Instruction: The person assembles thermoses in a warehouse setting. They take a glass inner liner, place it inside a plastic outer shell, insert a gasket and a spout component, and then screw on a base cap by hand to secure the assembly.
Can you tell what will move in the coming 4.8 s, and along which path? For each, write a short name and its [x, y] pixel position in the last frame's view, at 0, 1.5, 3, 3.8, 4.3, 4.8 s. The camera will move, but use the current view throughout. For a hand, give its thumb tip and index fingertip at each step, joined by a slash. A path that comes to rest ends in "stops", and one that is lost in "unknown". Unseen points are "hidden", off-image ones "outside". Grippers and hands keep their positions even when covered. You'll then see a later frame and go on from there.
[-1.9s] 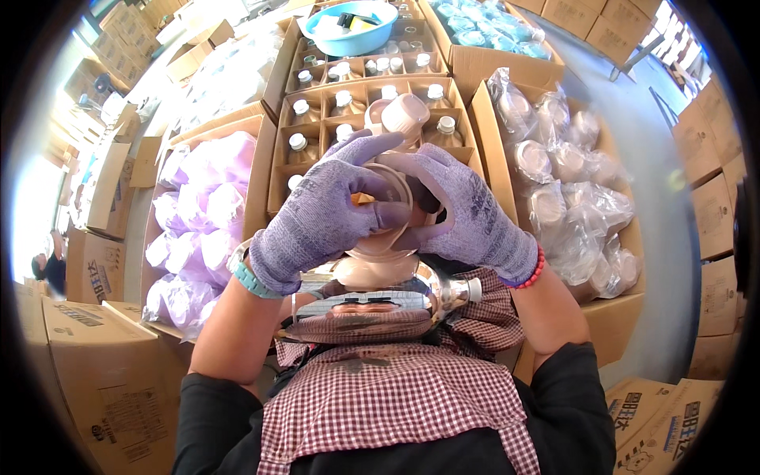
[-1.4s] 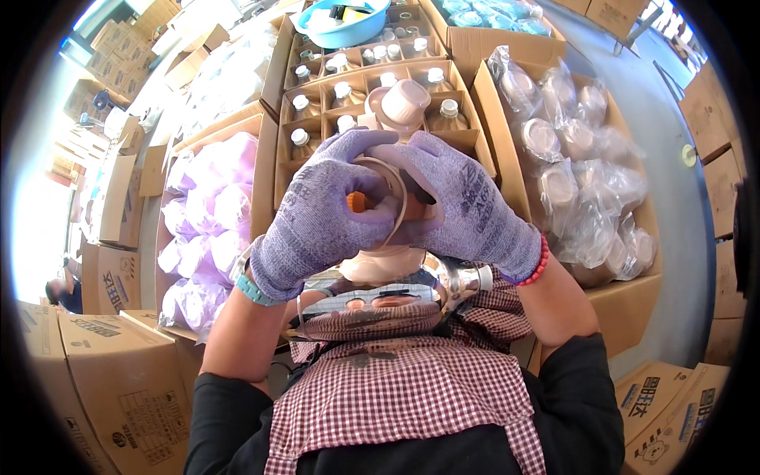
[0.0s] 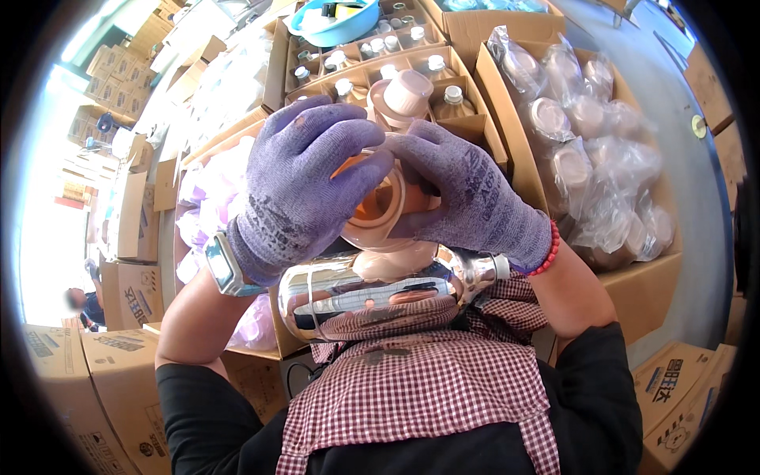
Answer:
pink thermos shell with handle: [382, 211] [380, 218] [379, 208] [522, 125] [599, 267] [291, 280]
silver glass liner: [380, 293] [380, 293] [380, 293] [380, 293] [370, 276] [326, 249]
left hand: [364, 179]/[376, 166] [365, 194]/[361, 176] [366, 174]/[364, 140] [260, 331]/[257, 266] [268, 289]/[290, 265] [235, 285]/[263, 249]
right hand: [386, 233]/[372, 150] [385, 236]/[367, 150] [387, 226]/[382, 149] [685, 131]/[667, 103] [713, 299]/[715, 270] [260, 401]/[201, 281]

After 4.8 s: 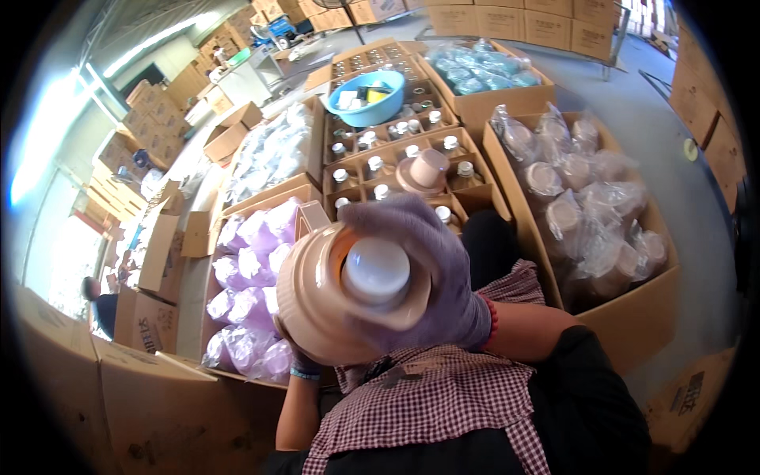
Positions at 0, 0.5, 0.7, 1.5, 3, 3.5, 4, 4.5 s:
pink thermos shell with handle: [347, 291] [361, 313] [363, 281] [354, 317] [336, 298] [402, 229] [413, 236] [413, 236]
silver glass liner: [374, 273] [392, 287] [445, 252] [450, 303] hidden [410, 197] [401, 205] [401, 205]
pink cup lid: [429, 166] [429, 166] [429, 166] [432, 164] [429, 270] hidden hidden hidden
pink base cap with black center: [418, 177] [418, 177] [418, 177] [418, 177] [418, 177] [423, 168] [418, 171] [377, 134]
left hand: [280, 310]/[307, 285] [282, 316]/[307, 293] [257, 315]/[282, 292] [256, 320]/[267, 311] [247, 316]/[256, 311] [435, 223]/[406, 209] [345, 173]/[345, 164] [323, 169]/[319, 160]
right hand: [346, 321]/[351, 209] [376, 348]/[396, 192] [432, 306]/[450, 191] [434, 177]/[442, 151] [452, 299]/[444, 236] [430, 188]/[430, 180] [422, 170]/[419, 159] [381, 144]/[372, 113]

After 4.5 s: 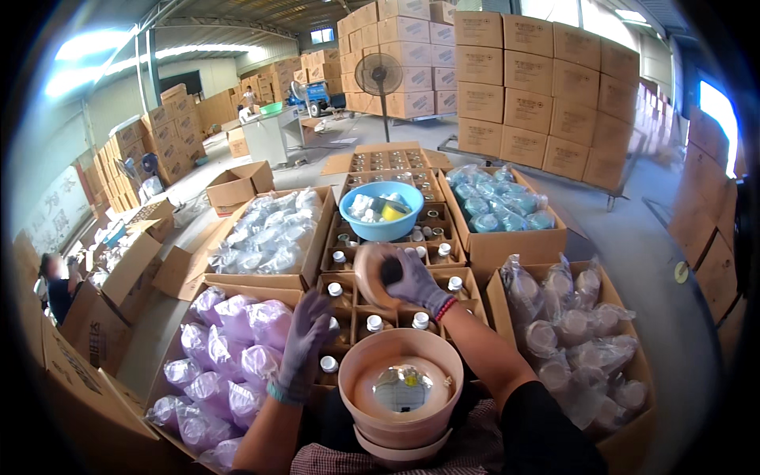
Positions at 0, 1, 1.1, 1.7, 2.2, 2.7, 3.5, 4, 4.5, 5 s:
pink thermos shell with handle: [401, 404] [401, 404] [400, 408] [409, 405] [392, 409] [409, 403] [380, 404] [408, 405] [406, 410] outside
pink base cap with black center: [384, 274] [390, 355] [393, 359] [404, 354] [387, 356] [404, 349] [395, 354] [416, 355] [409, 357] outside
left hand: [323, 312]/[319, 292] [369, 412]/[378, 350] [370, 419]/[383, 363] [403, 411]/[412, 375] [338, 324]/[364, 346] [394, 381]/[389, 360] [363, 316]/[376, 322] [353, 322]/[371, 321] [377, 363]/[369, 378] [431, 408]/[439, 409]
right hand: [384, 286]/[385, 250] [475, 340]/[454, 277] [436, 398]/[419, 357] [462, 335]/[439, 356] [415, 367]/[410, 368] [457, 321]/[444, 345] [356, 405]/[366, 382] [434, 391]/[439, 354] [448, 380]/[442, 354] outside

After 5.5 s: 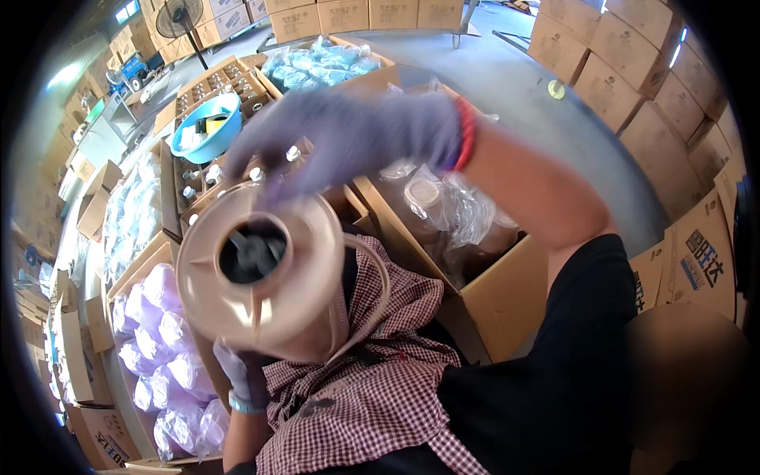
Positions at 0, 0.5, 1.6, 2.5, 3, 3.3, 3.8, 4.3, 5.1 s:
pink thermos shell with handle: [303, 309] [281, 305] [275, 293] [285, 335] [281, 321] [271, 318] [272, 318] [253, 246] [501, 230]
pink base cap with black center: [255, 259] [215, 273] [247, 243] [238, 325] [237, 284] [228, 282] [229, 291] hidden hidden
clear plastic bag: [463, 211] [479, 203] [227, 197] [276, 307] [271, 292] [263, 295] [264, 296] [237, 229] [492, 241]
left hand: [252, 339]/[263, 331] [238, 362]/[247, 355] [198, 290]/[198, 275] [277, 400]/[268, 394] [267, 384]/[242, 358] [296, 386]/[257, 352] [298, 394]/[279, 354] [227, 267]/[225, 248] [472, 202]/[479, 184]
right hand: [263, 210]/[239, 190] [478, 160]/[488, 174] [299, 186]/[295, 186] [348, 319]/[340, 308] [350, 306]/[345, 301] [314, 236]/[292, 239] [316, 280]/[302, 283] [312, 245]/[296, 226] [501, 244]/[525, 178]

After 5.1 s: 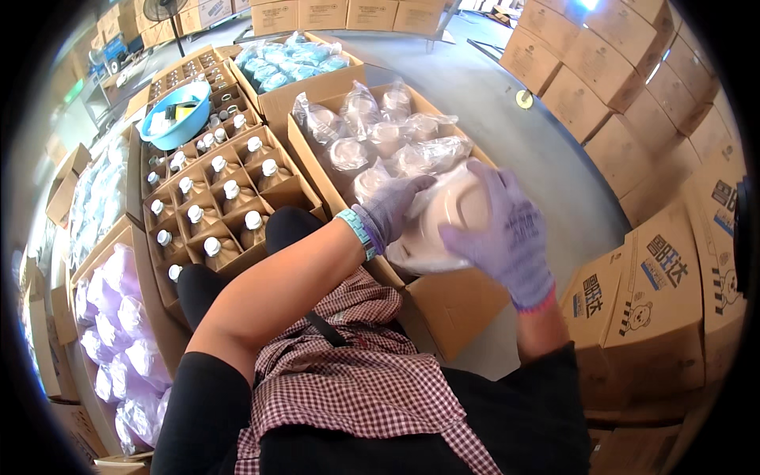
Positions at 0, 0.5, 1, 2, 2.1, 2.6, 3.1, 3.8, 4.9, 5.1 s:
pink thermos shell with handle: [451, 216] [401, 254] [410, 235] stops
clear plastic bag: [442, 226] [403, 238] [417, 223] stops
pink thermos shell with handle: [447, 216] [447, 216] [447, 219] [466, 215] [466, 216] [427, 132] [214, 237] [247, 285] [210, 244] [207, 252]
clear plastic bag: [447, 210] [447, 210] [444, 216] [464, 212] [464, 212] [441, 129] [185, 257] [247, 305] stops
pink base cap with black center: hidden hidden hidden hidden hidden hidden [203, 185] [221, 239] [188, 211] [151, 198]
left hand: [426, 193]/[435, 177] [271, 226]/[290, 227] [162, 306]/[170, 292] [168, 313]/[175, 305] [168, 310]/[174, 299] [175, 290]/[185, 279] [238, 285]/[212, 243] [154, 327]/[158, 315] [225, 276]/[199, 225] [156, 198]/[122, 168]
right hand: [449, 228]/[476, 166] [399, 248]/[414, 227] [431, 202]/[439, 199] [424, 212]/[428, 207] [425, 219]/[427, 212] [477, 112]/[456, 87] [229, 264]/[246, 152] [321, 297]/[306, 265] [202, 137]/[170, 167] [176, 157]/[147, 190]

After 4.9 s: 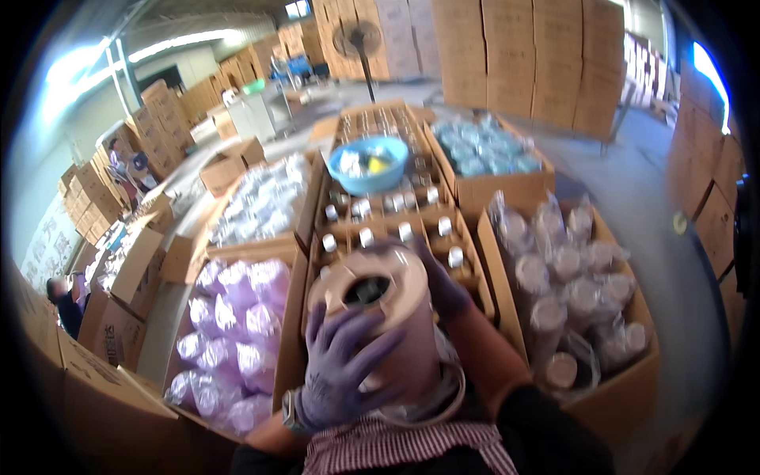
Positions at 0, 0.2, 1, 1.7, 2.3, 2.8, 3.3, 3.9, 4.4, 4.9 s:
pink thermos shell with handle: [392, 344] [378, 340] [383, 316] [371, 353] [378, 336] [378, 337] [380, 322] [386, 332] [388, 338] [389, 344]
pink base cap with black center: [368, 292] [330, 260] [304, 234] [264, 337] [297, 325] [373, 263] [378, 263] [375, 276] stops
silver glass liner: hidden hidden [408, 266] [342, 234] [364, 282] [371, 290] hidden hidden hidden hidden
left hand: [396, 378]/[392, 329] [344, 274]/[311, 227] [308, 251]/[309, 237] [272, 277]/[282, 230] [312, 294]/[328, 271] [338, 292]/[335, 240] [336, 268]/[350, 262] [376, 288]/[363, 283] [345, 246]/[357, 263] [394, 315]/[358, 291]
right hand: [409, 233]/[364, 246] [368, 234]/[327, 250] [407, 287]/[409, 275] [384, 294]/[406, 218] [372, 297]/[351, 279] [405, 279]/[393, 248] [409, 290]/[400, 265] [416, 247]/[393, 265] [381, 300]/[400, 282] [405, 250]/[400, 267]

